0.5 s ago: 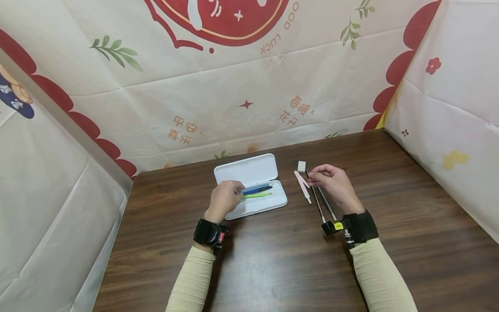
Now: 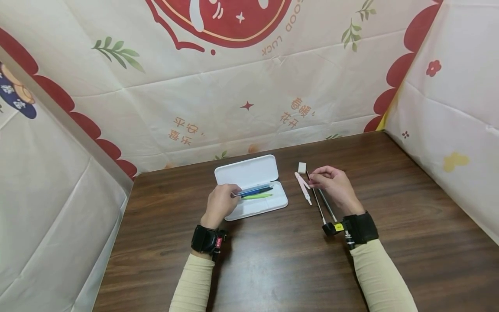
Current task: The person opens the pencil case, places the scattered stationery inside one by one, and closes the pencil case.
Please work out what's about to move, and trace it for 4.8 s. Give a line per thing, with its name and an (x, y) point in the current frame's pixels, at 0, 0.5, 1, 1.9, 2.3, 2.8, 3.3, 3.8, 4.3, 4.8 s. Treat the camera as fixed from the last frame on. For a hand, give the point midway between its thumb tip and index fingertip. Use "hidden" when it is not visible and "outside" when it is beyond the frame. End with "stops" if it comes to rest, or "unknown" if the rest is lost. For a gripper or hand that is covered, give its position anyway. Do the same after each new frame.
teal pencil: (326, 200) (326, 200) (326, 200) (326, 200) (326, 200) (326, 200) (324, 197) (325, 198) (326, 198) (323, 190)
right hand: (319, 175) (325, 174) (334, 175) (342, 185) (335, 186) (330, 191) (330, 194) (331, 194) (331, 194) (329, 185)

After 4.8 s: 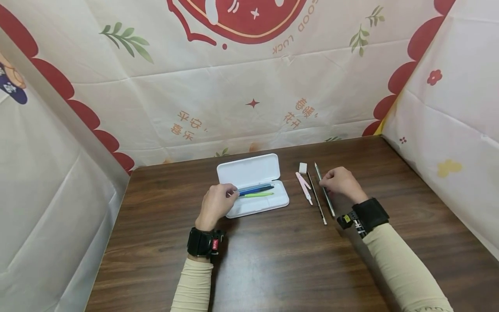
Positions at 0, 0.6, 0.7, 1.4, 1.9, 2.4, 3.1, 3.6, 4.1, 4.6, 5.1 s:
teal pencil: (324, 190) (316, 184) (315, 181) (311, 179) (313, 180) (311, 181) (305, 185) (301, 186) (293, 190) (282, 192) (276, 193)
left hand: (246, 193) (247, 192) (247, 192) (247, 193) (247, 194) (250, 194) (252, 196) (257, 195) (266, 195) (281, 194) (285, 195)
right hand: (330, 185) (323, 178) (323, 176) (321, 174) (323, 175) (320, 177) (315, 180) (310, 182) (301, 186) (292, 189) (286, 191)

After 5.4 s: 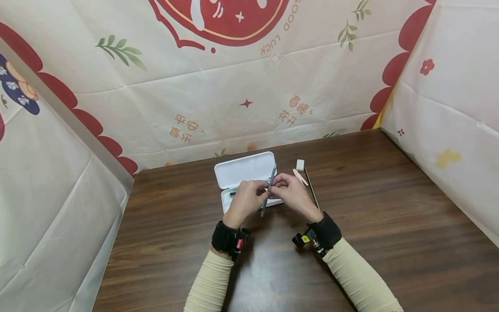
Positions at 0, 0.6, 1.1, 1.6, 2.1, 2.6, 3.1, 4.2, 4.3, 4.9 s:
teal pencil: (269, 191) (267, 190) (266, 189) (263, 186) (259, 182) (255, 178) (250, 178) (252, 186) (252, 186) (254, 190)
left hand: (278, 191) (278, 191) (276, 190) (273, 187) (269, 185) (264, 180) (260, 179) (259, 187) (259, 187) (257, 193)
right hand: (278, 187) (277, 187) (277, 187) (279, 185) (280, 184) (284, 181) (288, 179) (294, 176) stops

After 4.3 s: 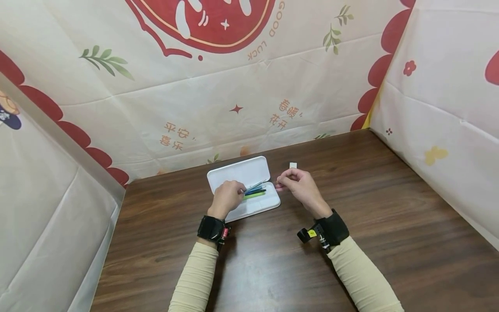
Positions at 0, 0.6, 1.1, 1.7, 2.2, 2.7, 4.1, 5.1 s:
left hand: (253, 193) (251, 198) (251, 199) (253, 197) (252, 197) (250, 199) (243, 199) (242, 199)
right hand: (287, 179) (287, 179) (287, 180) (286, 180) (286, 181) (288, 180) (313, 183) (313, 188)

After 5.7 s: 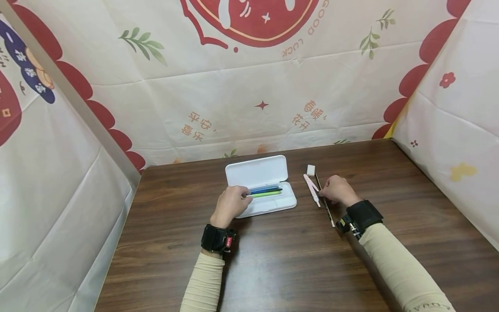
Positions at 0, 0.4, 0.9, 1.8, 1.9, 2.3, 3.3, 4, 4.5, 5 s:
dark brown pencil: (324, 198) (325, 197) (326, 199) (326, 190) (325, 189) (319, 185) (313, 182) (309, 181) (312, 181) (311, 186)
right hand: (331, 194) (333, 195) (335, 195) (332, 187) (330, 186) (320, 180) (309, 181) (303, 183) (301, 185) (298, 187)

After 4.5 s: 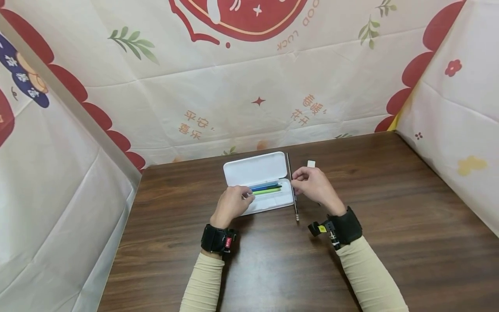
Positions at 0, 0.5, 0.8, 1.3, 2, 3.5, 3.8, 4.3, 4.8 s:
dark brown pencil: (292, 186) (289, 189) (287, 190) (285, 189) (282, 183) (279, 181) (278, 181) (278, 181) (273, 179)
left hand: (261, 197) (265, 196) (269, 192) (280, 189) (289, 187) (288, 183) (288, 183) (288, 183) (283, 180)
right hand: (300, 182) (297, 184) (294, 184) (293, 185) (292, 180) (290, 180) (289, 180) (289, 180) (293, 177)

